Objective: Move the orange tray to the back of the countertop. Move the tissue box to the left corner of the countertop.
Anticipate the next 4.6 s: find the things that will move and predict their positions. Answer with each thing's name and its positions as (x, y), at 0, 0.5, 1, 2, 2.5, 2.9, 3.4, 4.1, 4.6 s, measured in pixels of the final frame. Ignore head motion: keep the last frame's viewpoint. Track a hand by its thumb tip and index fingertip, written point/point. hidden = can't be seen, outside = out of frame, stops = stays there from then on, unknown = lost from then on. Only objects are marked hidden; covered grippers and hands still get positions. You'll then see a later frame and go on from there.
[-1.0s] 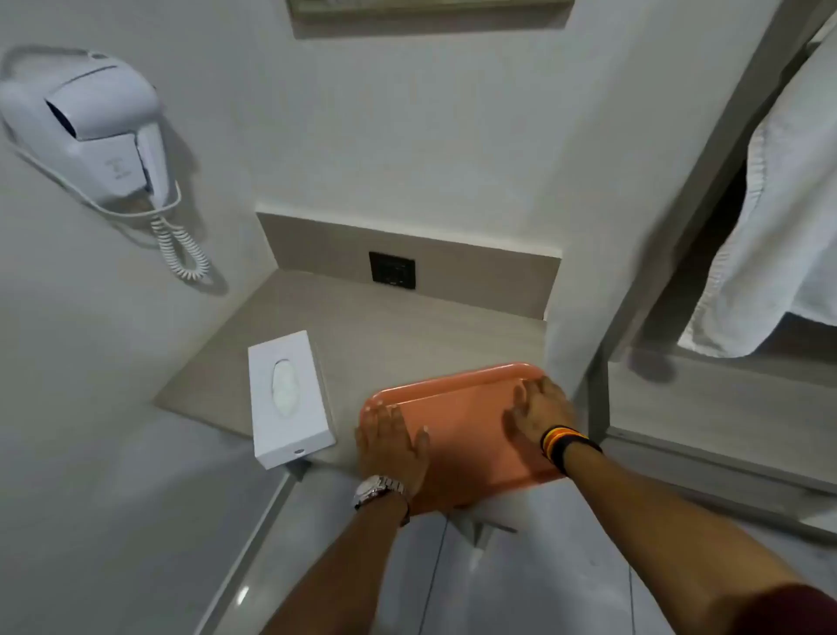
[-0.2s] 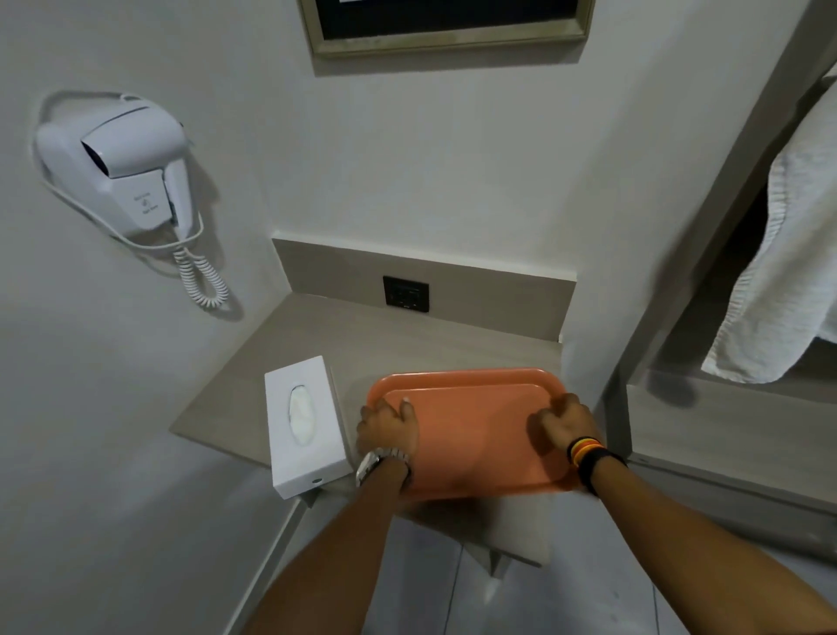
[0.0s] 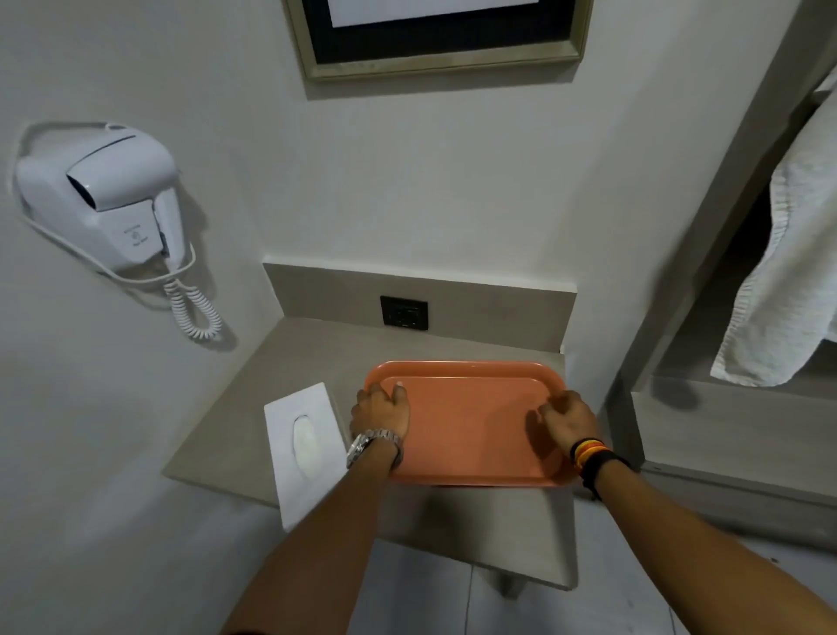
orange tray: (468, 423) (432, 382) (423, 379) (417, 378) (417, 368) stops
white tissue box: (307, 452) (307, 452) (307, 452) (307, 452) (307, 452) (307, 452) (310, 447) (282, 426) (279, 362)
left hand: (397, 382)/(379, 389) (357, 326)/(355, 333) (357, 328)/(352, 339) (394, 432)/(390, 402) (386, 425)/(383, 394) (378, 421)/(376, 391) (298, 458)/(275, 440) (248, 432)/(256, 443) (246, 357)/(254, 363)
right hand: (542, 408)/(553, 400) (491, 373)/(507, 371) (484, 366)/(498, 368) (427, 447)/(448, 418) (429, 434)/(447, 404) (423, 430)/(442, 402) (335, 450)/(342, 441) (296, 438)/(296, 420) (281, 368)/(291, 355)

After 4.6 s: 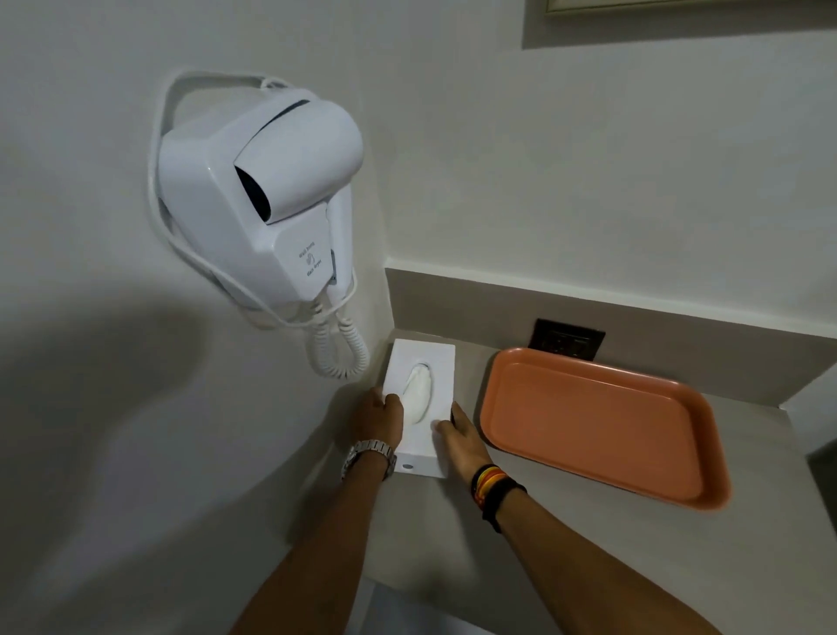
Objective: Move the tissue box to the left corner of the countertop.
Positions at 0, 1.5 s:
white tissue box: (418, 403) (397, 376)
left hand: (388, 401)/(393, 406) (402, 474)/(398, 420)
right hand: (440, 422)/(441, 399) (446, 517)/(459, 470)

